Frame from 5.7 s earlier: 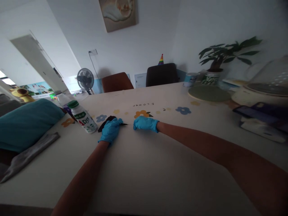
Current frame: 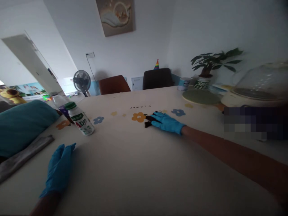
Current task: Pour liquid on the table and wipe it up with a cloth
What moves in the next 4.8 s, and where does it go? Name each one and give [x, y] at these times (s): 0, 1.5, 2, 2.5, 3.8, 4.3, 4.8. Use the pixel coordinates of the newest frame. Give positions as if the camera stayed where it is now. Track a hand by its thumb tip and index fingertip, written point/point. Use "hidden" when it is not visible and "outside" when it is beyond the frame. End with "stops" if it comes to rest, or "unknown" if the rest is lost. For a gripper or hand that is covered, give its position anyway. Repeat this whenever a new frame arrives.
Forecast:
white bottle with green cap: [81, 120] [81, 120] [79, 118] [81, 117] [108, 119] [105, 116] [100, 120]
black cloth: [152, 120] [199, 162] [140, 161] [81, 168] [186, 153] [132, 143] [116, 144]
right hand: [151, 124]/[147, 116] [202, 165]/[189, 148] [143, 173]/[132, 151] [78, 179]/[74, 160] [186, 157]/[178, 139] [133, 151]/[127, 134] [116, 153]/[111, 137]

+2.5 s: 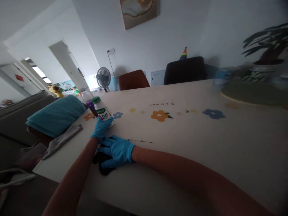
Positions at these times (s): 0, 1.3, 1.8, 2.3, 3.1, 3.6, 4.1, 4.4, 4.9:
white bottle with green cap: [103, 112] [128, 117] [124, 112] [120, 117] [124, 115] [128, 117] [130, 116] stops
black cloth: [103, 159] [224, 168] [152, 144] [134, 142] [219, 183] [218, 175] [150, 162] [138, 163] [153, 172]
left hand: [113, 118]/[108, 114] [136, 126]/[129, 119] [132, 120]/[122, 116] [128, 126]/[121, 120] [134, 125]/[126, 120] [138, 130]/[133, 123] unknown
right hand: [100, 168]/[97, 150] [224, 174]/[212, 149] [152, 153]/[146, 133] [135, 151]/[130, 134] [236, 202]/[214, 170] [226, 183]/[207, 156] [152, 175]/[142, 147] [138, 175]/[129, 147] [158, 189]/[145, 156]

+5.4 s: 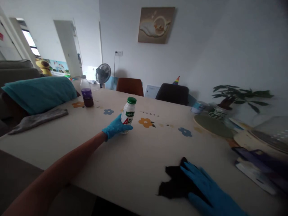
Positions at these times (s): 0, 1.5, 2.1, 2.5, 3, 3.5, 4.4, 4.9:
white bottle with green cap: [128, 115] [120, 111] [131, 112] [132, 107] [143, 108] [147, 107] [155, 106] [136, 105]
black cloth: [179, 182] [153, 165] [153, 165] [153, 165] [153, 165] [152, 165] [153, 165] [187, 176]
left hand: [132, 127]/[127, 117] [122, 114]/[123, 115] [137, 116]/[129, 115] [136, 113]/[130, 110] [143, 114]/[138, 110] unknown
right hand: [188, 194]/[180, 167] [154, 173]/[150, 148] [154, 174]/[149, 149] [154, 174]/[149, 149] [153, 174]/[149, 149] [153, 175]/[149, 149] [153, 174]/[149, 149] [193, 185]/[185, 162]

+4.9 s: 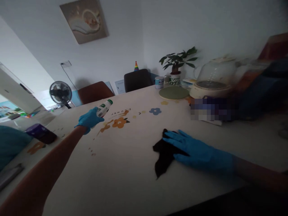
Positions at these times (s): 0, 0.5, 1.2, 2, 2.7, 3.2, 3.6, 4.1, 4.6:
white bottle with green cap: [102, 112] [87, 112] [129, 106] [114, 102] [138, 110] [102, 125] [97, 107] [114, 100] [133, 98]
black cloth: [166, 151] [167, 150] [165, 151] [165, 152] [165, 152] [164, 150] [162, 149] stops
left hand: [103, 119]/[98, 109] [89, 119]/[84, 113] [128, 115]/[126, 106] [118, 108]/[113, 102] [137, 116]/[134, 107] [105, 131]/[99, 122] [100, 112]/[96, 108] [117, 105]/[113, 101] [136, 103]/[131, 100]
right hand: [172, 157]/[161, 139] [169, 153]/[162, 134] [168, 157]/[161, 135] [169, 157]/[161, 136] [169, 157]/[162, 137] [168, 154]/[161, 136] [165, 151]/[157, 135] [165, 152]/[156, 135] [163, 154]/[156, 136]

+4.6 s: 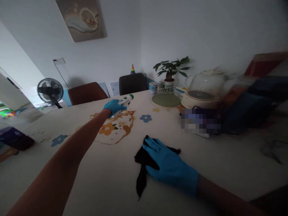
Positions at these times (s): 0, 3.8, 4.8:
white bottle with green cap: [123, 103] [94, 102] [140, 119]
black cloth: [145, 160] [167, 170] [167, 171]
left hand: [125, 109]/[121, 105] [98, 107]/[95, 102] [136, 128]/[135, 116]
right hand: [148, 167]/[142, 145] [178, 178]/[170, 158] [175, 175]/[167, 157]

